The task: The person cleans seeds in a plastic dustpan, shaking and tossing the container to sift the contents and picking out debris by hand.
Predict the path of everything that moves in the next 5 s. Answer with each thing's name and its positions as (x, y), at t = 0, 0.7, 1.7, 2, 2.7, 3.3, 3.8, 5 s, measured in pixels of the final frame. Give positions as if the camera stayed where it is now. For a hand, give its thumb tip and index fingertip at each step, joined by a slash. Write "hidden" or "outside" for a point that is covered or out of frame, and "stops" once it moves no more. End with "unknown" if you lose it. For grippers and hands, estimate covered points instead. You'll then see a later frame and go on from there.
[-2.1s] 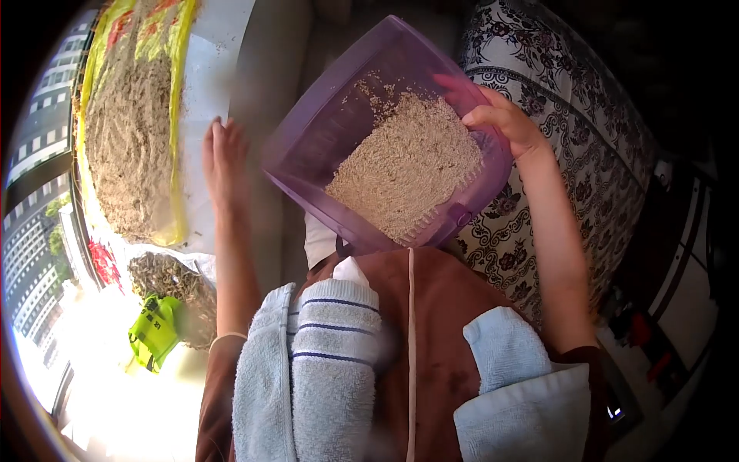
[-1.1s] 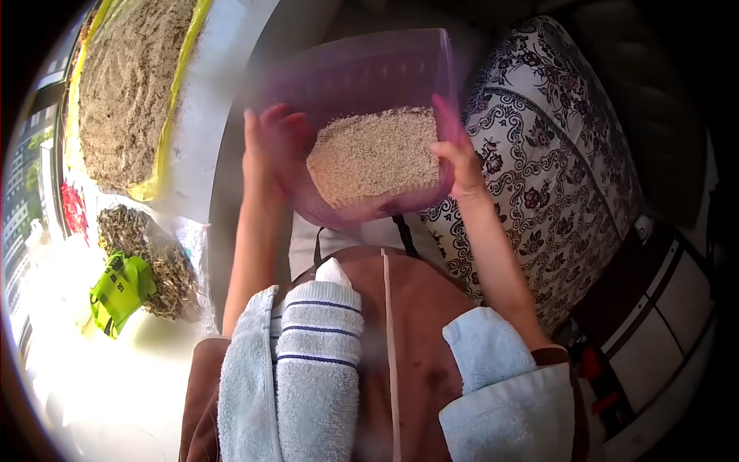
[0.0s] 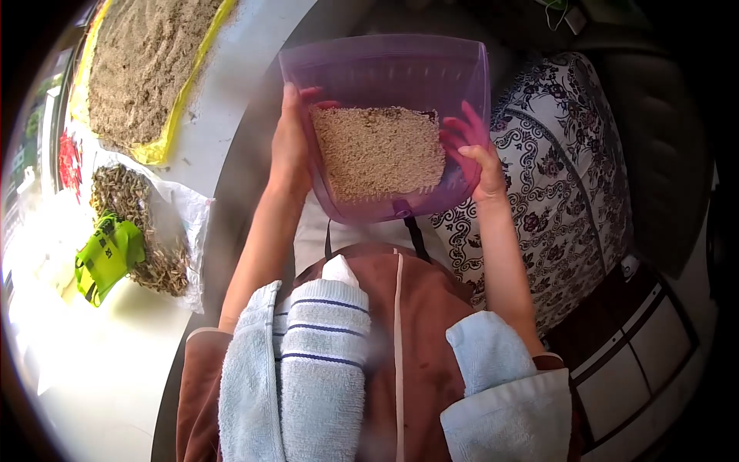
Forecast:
purple plastic dustpan with seeds: (385, 127) (359, 120) (374, 118) (334, 123) (373, 121) (379, 120) (397, 148) (400, 166)
left hand: (280, 88)/(317, 91) (254, 87)/(291, 89) (266, 97)/(303, 95) (237, 103)/(274, 101) (266, 104)/(302, 99) (256, 116)/(298, 103) (360, 147)/(386, 130) (356, 166)/(373, 149)
right hand: (460, 151)/(458, 106) (434, 143)/(438, 98) (452, 131)/(446, 89) (411, 134)/(411, 92) (448, 134)/(443, 90) (472, 112)/(452, 72) (492, 115)/(447, 62) (477, 138)/(438, 90)

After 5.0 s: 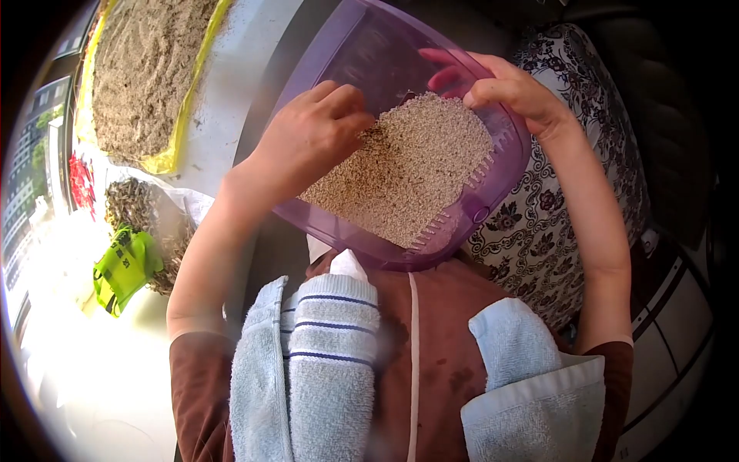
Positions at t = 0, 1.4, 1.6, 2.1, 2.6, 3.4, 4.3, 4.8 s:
purple plastic dustpan with seeds: (397, 139) (409, 142) (408, 144) (411, 147) (411, 150) (410, 147) stops
left hand: (354, 143)/(368, 124) (318, 127)/(328, 105) (324, 131)/(327, 99) (345, 127)/(342, 104) (315, 88)/(319, 72) (336, 106)/(336, 79) (334, 105)/(327, 84) (321, 113)/(320, 89)
right hand: (469, 101)/(425, 62) (489, 113)/(443, 69) (486, 112)/(445, 69) (491, 119)/(450, 74) (492, 123)/(452, 78) (500, 123)/(460, 78) stops

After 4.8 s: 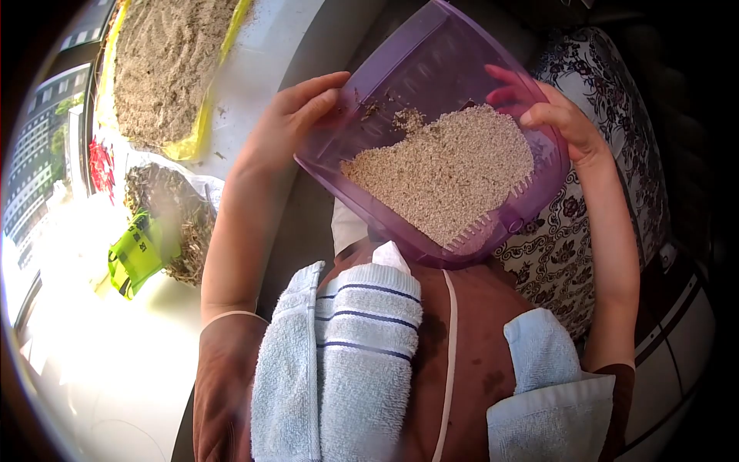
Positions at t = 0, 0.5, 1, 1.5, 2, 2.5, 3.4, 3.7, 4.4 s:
purple plastic dustpan with seeds: (435, 139) (437, 138) (436, 139) (444, 142) (445, 143) (449, 144) stops
left hand: (349, 100)/(348, 78) (355, 105)/(351, 80) (367, 90)/(358, 68) (357, 72)/(352, 62) (361, 73)/(353, 54) (392, 101)/(376, 61) (398, 82)/(380, 58) (364, 63)/(358, 44) (424, 125)/(430, 115)
right hand: (528, 117)/(488, 73) (527, 118)/(489, 73) (528, 119)/(491, 75) (533, 126)/(499, 78) stops

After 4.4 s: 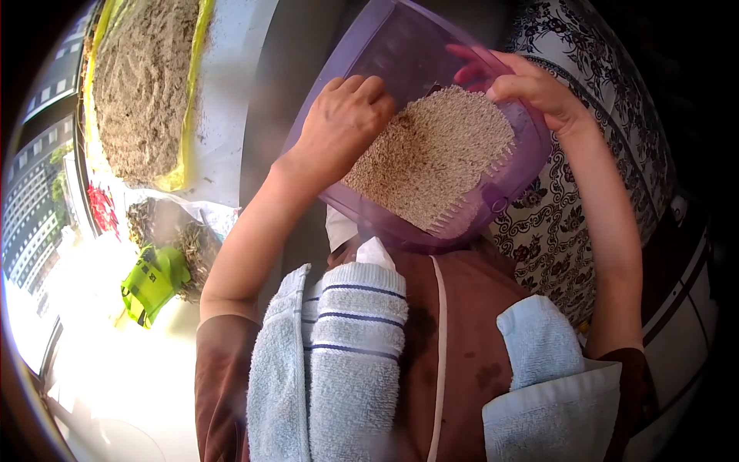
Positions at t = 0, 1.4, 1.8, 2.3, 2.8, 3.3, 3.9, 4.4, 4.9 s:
purple plastic dustpan with seeds: (412, 126) (417, 119) (416, 119) (415, 122) (418, 129) (423, 132) (432, 127) (441, 122) (441, 122)
left hand: (379, 115)/(383, 104) (393, 115)/(396, 106) (408, 131)/(413, 122) (395, 118)/(408, 124) (403, 142)/(401, 135) (368, 120)/(364, 95) (445, 162)/(449, 155) (382, 121)/(378, 111) (376, 70)/(358, 33)
right hand: (496, 94)/(452, 55) (496, 88)/(453, 50) (495, 88)/(452, 49) (497, 94)/(454, 53) (498, 98)/(455, 57) (502, 103)/(461, 60) (516, 102)/(476, 58) (528, 104)/(489, 60) (531, 109)/(493, 61)

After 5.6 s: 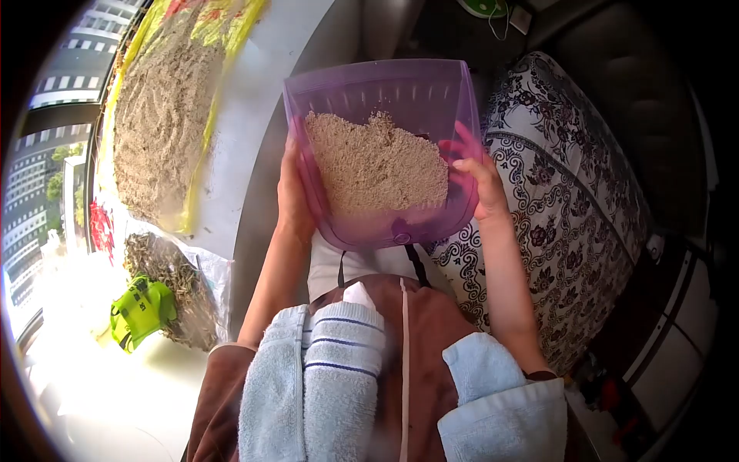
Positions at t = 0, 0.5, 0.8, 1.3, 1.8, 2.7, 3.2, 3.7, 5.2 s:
purple plastic dustpan with seeds: (382, 155) (393, 162) (411, 167) (430, 177) (420, 179) (386, 180) (356, 181) (333, 178) (331, 181)
left hand: (288, 137)/(305, 116) (291, 131)/(303, 104) (294, 132)/(304, 109) (325, 124)/(341, 101) (337, 139)/(342, 111) (306, 167)/(303, 145) (277, 187)/(273, 166) (254, 188)/(253, 169) (261, 199)/(255, 181)
right hand: (463, 165)/(458, 126) (470, 191)/(467, 147) (491, 198)/(498, 149) (537, 194)/(520, 164) (515, 193)/(495, 167) (450, 166)/(437, 152) (422, 159)/(406, 144) (398, 154)/(385, 141) (393, 149)/(381, 140)

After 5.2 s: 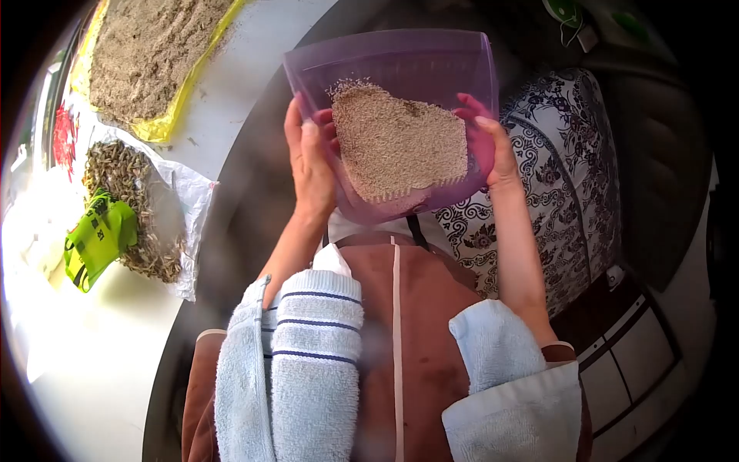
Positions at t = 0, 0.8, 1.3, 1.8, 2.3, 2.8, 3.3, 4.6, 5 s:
purple plastic dustpan with seeds: (396, 125) (364, 128) (366, 127) (355, 130) (350, 129) (368, 120) (380, 115) (450, 151) (471, 164)
left hand: (302, 121)/(292, 95) (259, 111)/(261, 88) (273, 112)/(287, 97) (254, 115)/(262, 94) (244, 122)/(252, 101) (285, 133)/(287, 105) (283, 136)/(284, 106) (456, 168)/(463, 162) (497, 166)/(503, 159)
right hand: (475, 118)/(456, 99) (444, 125)/(432, 107) (442, 124)/(433, 105) (430, 122)/(423, 104) (427, 116)/(418, 98) (528, 93)/(516, 76) (540, 178)/(532, 122) (536, 218)/(513, 161) (544, 231)/(525, 172)

